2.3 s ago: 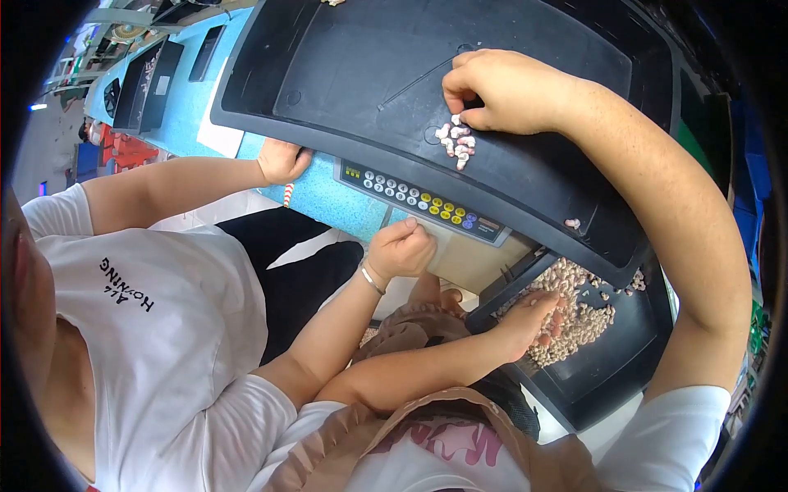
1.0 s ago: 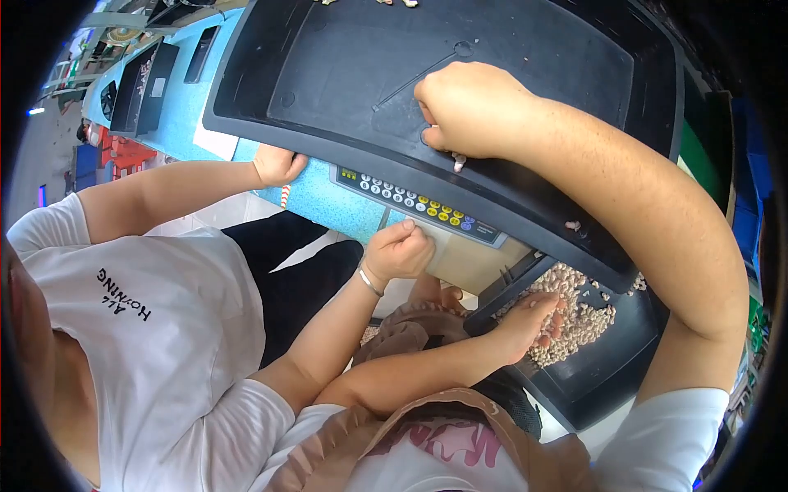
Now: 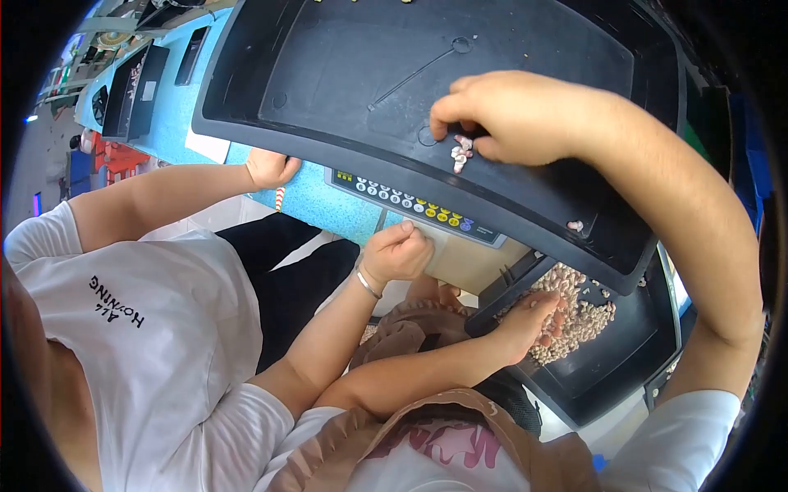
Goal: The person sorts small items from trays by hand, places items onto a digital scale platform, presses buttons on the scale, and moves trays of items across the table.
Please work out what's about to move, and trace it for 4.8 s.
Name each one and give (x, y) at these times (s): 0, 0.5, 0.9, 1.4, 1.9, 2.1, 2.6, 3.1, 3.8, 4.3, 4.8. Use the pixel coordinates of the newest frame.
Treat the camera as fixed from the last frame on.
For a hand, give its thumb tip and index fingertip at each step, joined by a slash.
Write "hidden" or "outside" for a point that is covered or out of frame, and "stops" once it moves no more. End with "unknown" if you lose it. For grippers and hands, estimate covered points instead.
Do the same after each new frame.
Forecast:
small bunch of pink-white pieces: (465, 128) (470, 63) hidden hidden hidden hidden hidden hidden hidden hidden hidden
left hand: (421, 226)/(407, 232) (420, 227)/(405, 235) (435, 232)/(430, 237) (556, 292)/(564, 302) (557, 311)/(556, 305) (563, 298)/(559, 290) (557, 289)/(561, 304) (551, 287)/(559, 304) (540, 279)/(565, 288) stops
right hand: (472, 140)/(447, 126) (466, 89)/(473, 76) (590, 215)/(582, 224) (627, 256)/(620, 234) (482, 371)/(459, 340) (493, 386)/(481, 360) (585, 332)/(602, 310) (572, 264)/(595, 241) (552, 318)/(569, 298) (569, 314)/(575, 302) (579, 316)/(582, 307)

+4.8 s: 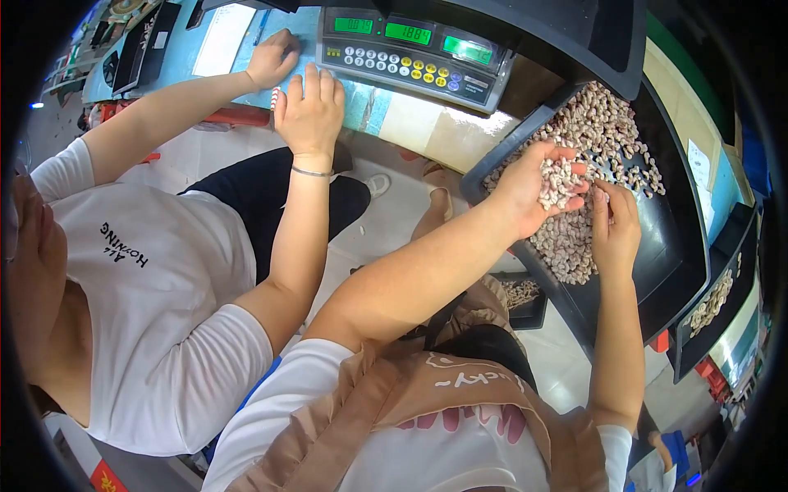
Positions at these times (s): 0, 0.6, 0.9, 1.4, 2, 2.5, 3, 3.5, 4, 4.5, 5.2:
left hand: (545, 143)/(571, 154) (547, 143)/(574, 157) (547, 144)/(573, 157) (549, 145)/(574, 160) (549, 146)/(574, 160) (548, 145)/(572, 158) (546, 144)/(569, 157) (548, 143)/(569, 154) (549, 149)/(571, 161) (549, 148)/(563, 167) (581, 162)/(577, 178)
right hand: (596, 193)/(597, 187) (611, 190)/(608, 177) (598, 191)/(598, 180) (671, 157)/(669, 144) outside (649, 42)/(649, 35) (650, 172)/(651, 163) (623, 177)/(622, 168) (606, 172)/(604, 165) (602, 185)/(602, 175) (590, 243)/(600, 227)

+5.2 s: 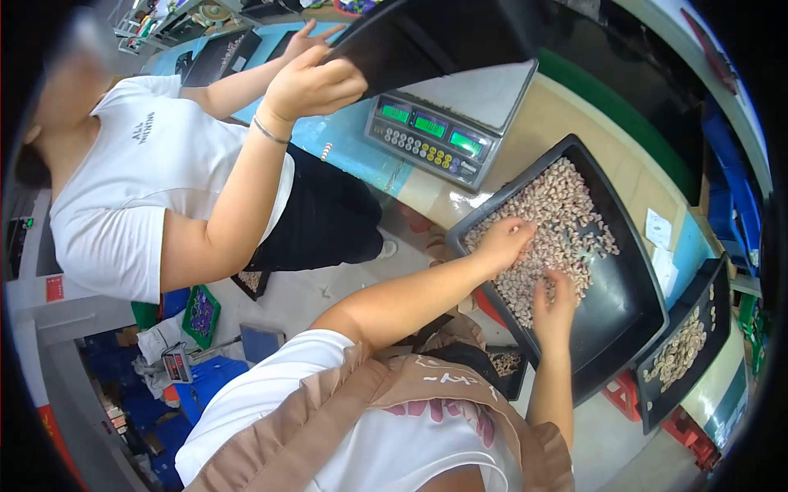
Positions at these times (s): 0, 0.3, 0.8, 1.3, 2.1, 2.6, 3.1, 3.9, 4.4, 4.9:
left hand: (534, 224)/(531, 237) (529, 267)/(536, 250) (525, 266)/(531, 249) (518, 296)/(522, 285) (518, 295)/(520, 286) (518, 295)/(519, 287) (517, 295)/(518, 287) (523, 333)/(527, 324) (463, 419)/(467, 417) (465, 438)/(467, 425)
right hand: (541, 286)/(549, 274) (534, 326)/(548, 316) (502, 337)/(519, 322) (529, 327)/(534, 314) (528, 326)/(533, 311) (529, 326)/(534, 312) (529, 327)/(534, 312) (529, 329)/(535, 313) (529, 332)/(535, 316) (531, 338)/(539, 325)

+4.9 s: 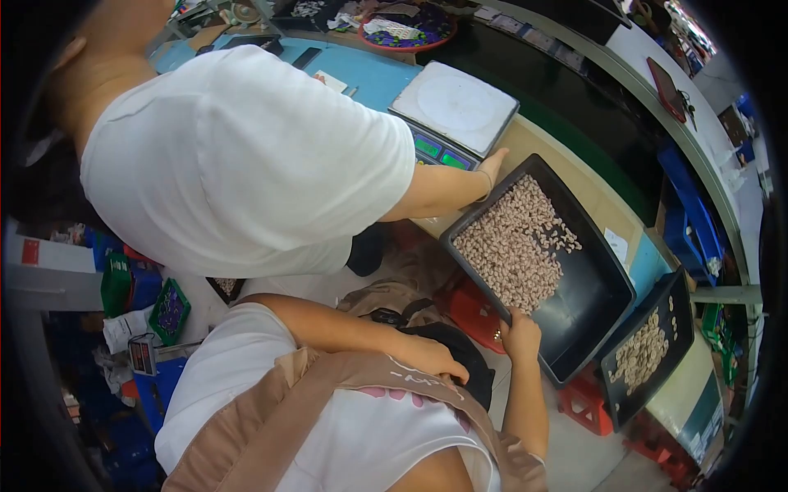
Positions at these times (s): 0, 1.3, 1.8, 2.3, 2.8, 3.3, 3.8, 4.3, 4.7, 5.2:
left hand: (452, 395)/(451, 389) (476, 303)/(477, 293) (485, 277)/(474, 274) stops

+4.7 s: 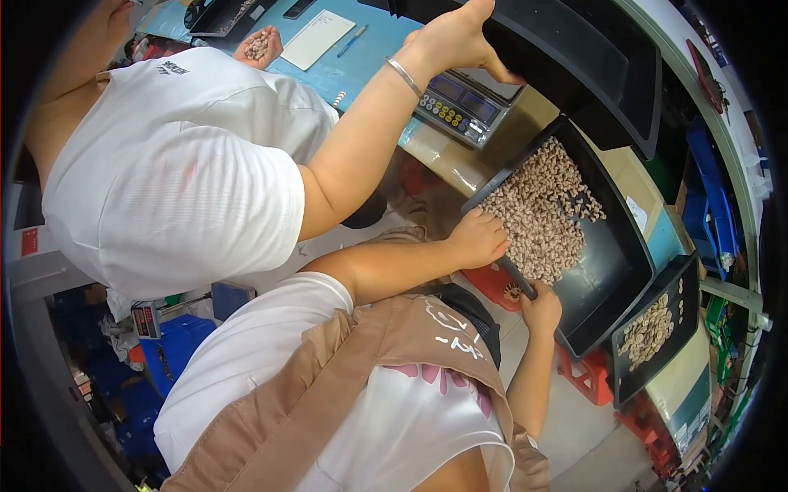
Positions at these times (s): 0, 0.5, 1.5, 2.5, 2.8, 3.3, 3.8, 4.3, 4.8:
few small pink-white pieces: hidden (557, 256) (567, 258) (555, 266) (552, 269) (552, 273) (546, 264) (553, 263) (553, 256)
left hand: (507, 244)/(498, 242) (506, 244)/(498, 241) (506, 243)/(498, 241) (505, 244)/(497, 241) (505, 243)/(497, 241) (493, 206)/(498, 190) (408, 166)/(428, 163) (415, 166)/(421, 174) (415, 171)/(420, 183)
right hand: (523, 291)/(529, 284) (553, 252)/(564, 249) (580, 248)/(575, 237) (570, 253)/(559, 254) (564, 255)/(556, 251) (554, 270)/(558, 254) (560, 256)/(552, 244) (566, 259)/(562, 249) (561, 253)/(560, 240)

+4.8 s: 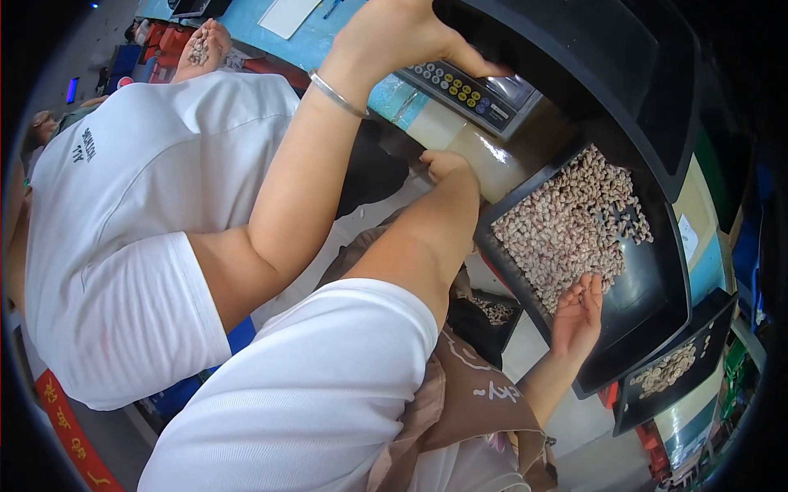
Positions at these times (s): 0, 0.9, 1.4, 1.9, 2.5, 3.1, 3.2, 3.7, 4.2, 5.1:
left hand: (426, 157)/(434, 169) (425, 150)/(437, 163) (438, 148)/(423, 148) (539, 196)/(529, 185) (530, 203)/(533, 191) (515, 169)/(522, 157) (516, 176)/(529, 163) (524, 181)/(541, 162) (454, 101)/(476, 94) (451, 89)/(476, 98)
right hand: (590, 294)/(594, 274) (591, 286)/(590, 265) (619, 315)/(630, 318) (617, 369)/(626, 383) (617, 368)/(617, 389) (622, 358)/(629, 365) (616, 347)/(619, 341) (593, 296)/(598, 272) (587, 261)/(589, 243) (583, 244)/(581, 225)

